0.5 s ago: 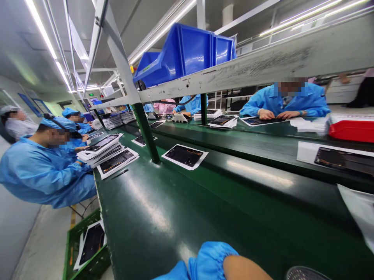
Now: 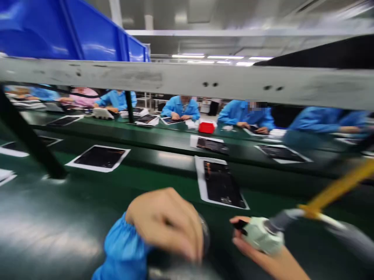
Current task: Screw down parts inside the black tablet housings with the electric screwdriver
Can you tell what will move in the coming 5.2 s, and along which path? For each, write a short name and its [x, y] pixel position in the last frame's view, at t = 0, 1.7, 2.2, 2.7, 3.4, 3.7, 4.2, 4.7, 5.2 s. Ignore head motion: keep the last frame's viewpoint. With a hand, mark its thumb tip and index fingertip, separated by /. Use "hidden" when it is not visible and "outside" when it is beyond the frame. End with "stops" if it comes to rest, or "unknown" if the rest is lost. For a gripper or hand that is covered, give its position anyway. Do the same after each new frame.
white electric screwdriver: [260, 235] outside outside outside [342, 243] [312, 241] [224, 229] [221, 225] [219, 225]
black tablet housing on white sheet: [222, 184] outside outside outside outside outside outside outside outside
left hand: [200, 256]/[191, 255] outside [181, 277]/outside unknown
right hand: [236, 235]/[235, 223] outside/[349, 257] outside/[349, 267] outside/[345, 254] [291, 233]/[291, 222] [260, 223]/[270, 214] [203, 225]/[203, 217] stops

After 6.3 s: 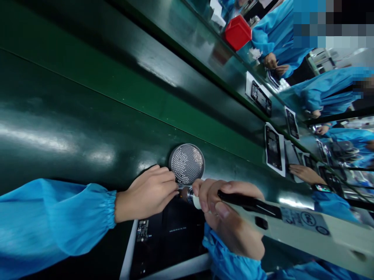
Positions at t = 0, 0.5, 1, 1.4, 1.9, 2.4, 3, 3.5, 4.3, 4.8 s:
white electric screwdriver: [283, 224] [289, 225] [293, 231] [274, 222] [267, 219] [260, 216] [291, 229] [260, 194] [279, 225] [256, 216]
left hand: [177, 188]/[174, 193] [177, 190]/[175, 190] [174, 193]/[176, 195] [176, 190]/[177, 190] [172, 206]/[168, 202] [179, 209]/[176, 199] [178, 208]/[177, 197] [176, 209]/[180, 195] [180, 212]/[178, 195] [181, 213]/[177, 198]
right hand: [218, 202]/[231, 191] [225, 202]/[237, 192] [229, 204]/[241, 195] [221, 199]/[223, 187] unknown

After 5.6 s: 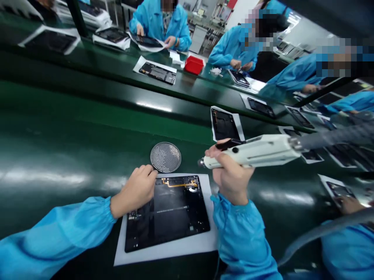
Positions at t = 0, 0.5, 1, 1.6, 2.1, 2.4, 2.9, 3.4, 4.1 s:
white electric screwdriver: [254, 153] [344, 163] [300, 145] [269, 133] [323, 147] [308, 145] [204, 151] [196, 149] [206, 151]
black tablet housing on white sheet: [167, 212] [148, 143] [130, 107] stops
black tablet housing on white sheet: [226, 126] [226, 126] [226, 126] [222, 119] [213, 153] [171, 218] [158, 212] [157, 214] [159, 218]
left hand: [152, 178]/[154, 180] [145, 112]/[146, 116] [189, 134]/[187, 130] [205, 125]/[201, 123] [181, 140]/[178, 127] [138, 188]/[151, 174] [145, 180]/[150, 182] [151, 189]/[150, 195] [151, 193]/[153, 195]
right hand: [214, 151]/[220, 146] [293, 147]/[309, 151] unknown

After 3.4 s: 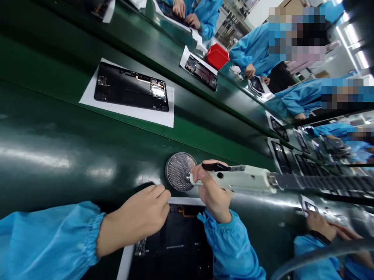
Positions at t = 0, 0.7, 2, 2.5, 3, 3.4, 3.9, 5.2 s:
white electric screwdriver: [235, 179] [267, 198] [253, 226] [246, 223] [247, 230] [260, 201] hidden [246, 229]
left hand: [160, 206]/[159, 212] [159, 209]/[162, 211] [178, 221]/[174, 211] [177, 226]/[174, 214] [177, 229]/[175, 214] [178, 231]/[182, 210] [181, 233]/[182, 210] [179, 227]/[176, 213]
right hand: [200, 170]/[205, 164] [217, 180]/[225, 172] [205, 207]/[210, 199] [201, 207]/[207, 199] [199, 212]/[205, 206] [213, 186]/[223, 179] unknown

